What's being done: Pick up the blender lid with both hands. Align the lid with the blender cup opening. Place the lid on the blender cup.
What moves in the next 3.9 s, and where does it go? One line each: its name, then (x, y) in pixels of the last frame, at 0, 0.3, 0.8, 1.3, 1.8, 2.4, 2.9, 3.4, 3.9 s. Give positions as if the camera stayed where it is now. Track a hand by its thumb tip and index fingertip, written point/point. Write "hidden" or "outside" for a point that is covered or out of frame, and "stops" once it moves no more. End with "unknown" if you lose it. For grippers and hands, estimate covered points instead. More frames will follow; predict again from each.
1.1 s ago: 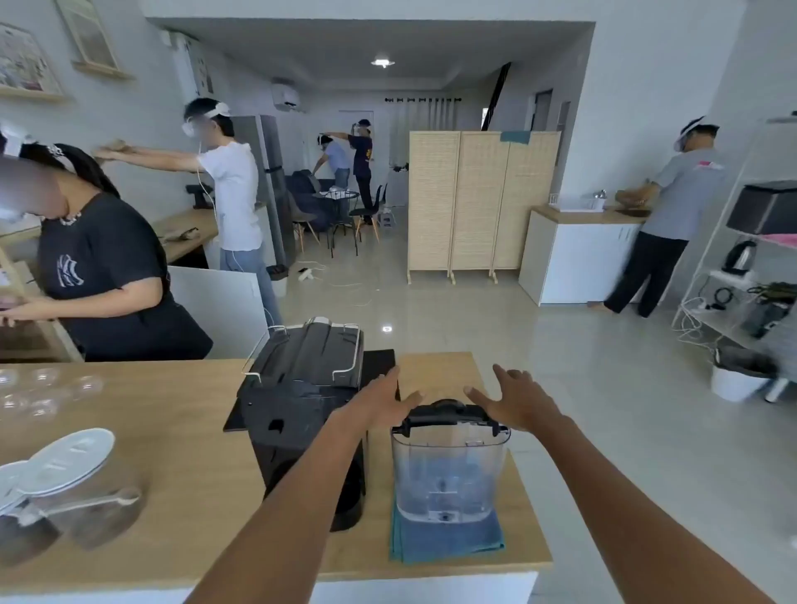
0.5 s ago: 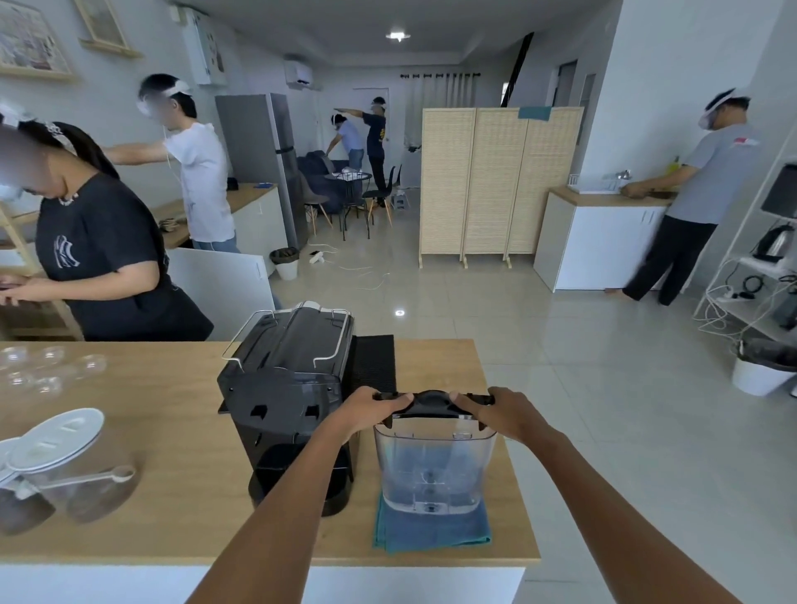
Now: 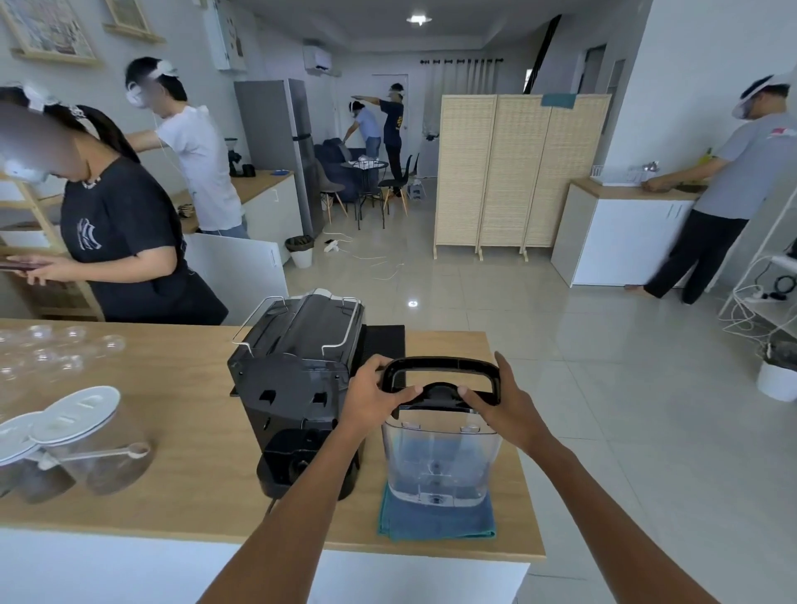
clear container with black hinged lid: (440, 446) (440, 447) (438, 446) (440, 445) (438, 445) (439, 441) (425, 448) (315, 426) (255, 401)
left hand: (419, 393)/(399, 377) (420, 394)/(395, 379) (423, 372)/(407, 349) (409, 369)/(401, 346) (426, 409)/(409, 368) (431, 427)/(413, 378) (411, 436)/(392, 384) (301, 420)/(285, 357) (246, 397)/(236, 342)
right hand: (458, 389)/(497, 353) (462, 374)/(499, 344) (473, 367)/(484, 343) (476, 377)/(485, 348) (467, 419)/(475, 376) (454, 439)/(470, 382) (443, 449)/(460, 387) (331, 420)/(363, 357) (275, 401)/(315, 341)

